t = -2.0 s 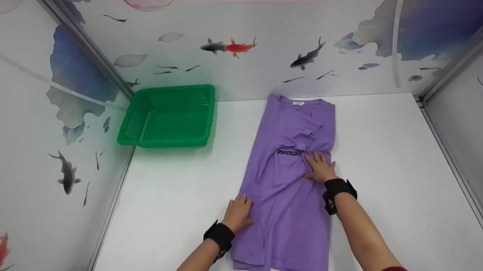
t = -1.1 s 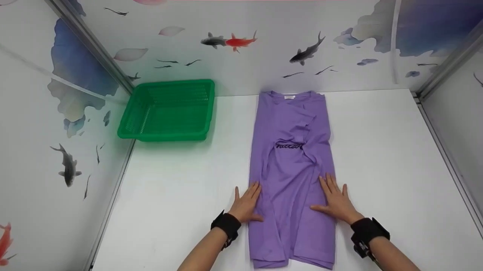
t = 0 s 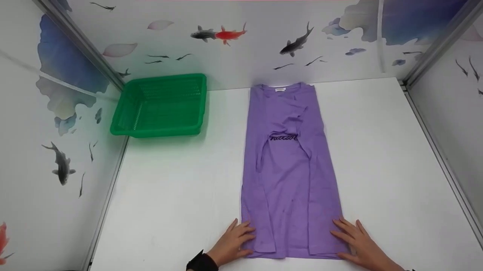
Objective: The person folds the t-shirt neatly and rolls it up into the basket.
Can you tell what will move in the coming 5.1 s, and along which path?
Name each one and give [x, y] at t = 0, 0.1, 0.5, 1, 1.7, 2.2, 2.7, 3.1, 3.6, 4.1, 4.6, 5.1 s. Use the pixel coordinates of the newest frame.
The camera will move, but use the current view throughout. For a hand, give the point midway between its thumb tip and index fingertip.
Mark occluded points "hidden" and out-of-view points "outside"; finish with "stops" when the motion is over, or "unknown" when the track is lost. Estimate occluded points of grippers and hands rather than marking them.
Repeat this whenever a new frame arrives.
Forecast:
purple t-shirt: [288, 172] [288, 172] [289, 172] [289, 168] [287, 154] [288, 153] [287, 152] [287, 152] [288, 157] [287, 157] [287, 149] [287, 147]
left hand: [257, 243] [257, 246] [254, 243] [254, 226] [254, 187] [252, 185] [252, 194] [253, 210] [251, 213] [249, 199] [249, 169] [251, 165]
right hand: [334, 240] [336, 245] [342, 247] [341, 228] [336, 189] [337, 186] [338, 199] [338, 212] [343, 216] [349, 203] [342, 171] [337, 166]

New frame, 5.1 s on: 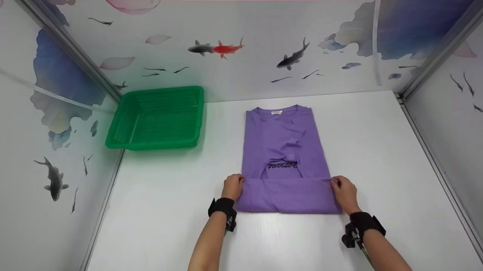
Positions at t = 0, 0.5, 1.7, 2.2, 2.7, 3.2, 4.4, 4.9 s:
purple t-shirt: [285, 161] [285, 161] [285, 162] [284, 168] [283, 174] [283, 169] stops
left hand: [248, 179] [246, 178] [249, 206] [247, 213] [243, 213] [244, 182] [246, 174] [248, 188]
right hand: [335, 181] [335, 181] [333, 207] [337, 214] [341, 208] [334, 178] [326, 173] [326, 189]

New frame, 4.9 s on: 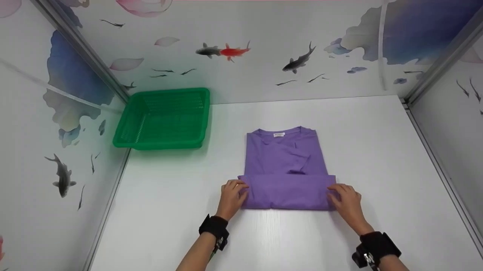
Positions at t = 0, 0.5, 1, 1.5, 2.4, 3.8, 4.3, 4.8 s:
purple t-shirt: [285, 171] [287, 171] [287, 171] [287, 174] [286, 183] stops
left hand: [252, 189] [253, 205] [253, 202] [251, 204] [249, 201] [250, 171] [253, 193] [252, 201]
right hand: [331, 192] [332, 207] [332, 204] [334, 207] [340, 201] [327, 171] [330, 195] [332, 199]

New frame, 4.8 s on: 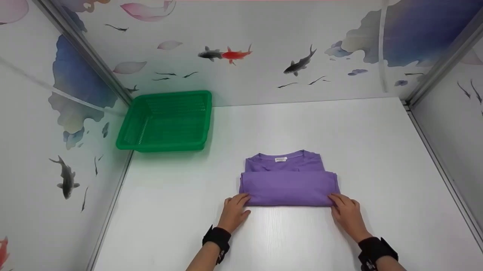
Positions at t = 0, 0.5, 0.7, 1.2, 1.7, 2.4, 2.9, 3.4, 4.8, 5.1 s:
purple t-shirt: [287, 181] [288, 180] [287, 182] [288, 200] [289, 191] [288, 180] [287, 180] [286, 181] [232, 139] [198, 126]
left hand: [254, 203] [252, 198] [251, 199] [247, 212] [247, 188] [251, 165] [250, 166] [252, 182] [196, 137] [164, 123]
right hand: [334, 201] [332, 199] [334, 200] [340, 210] [337, 186] [328, 165] [324, 164] [325, 184] [270, 140] [234, 126]

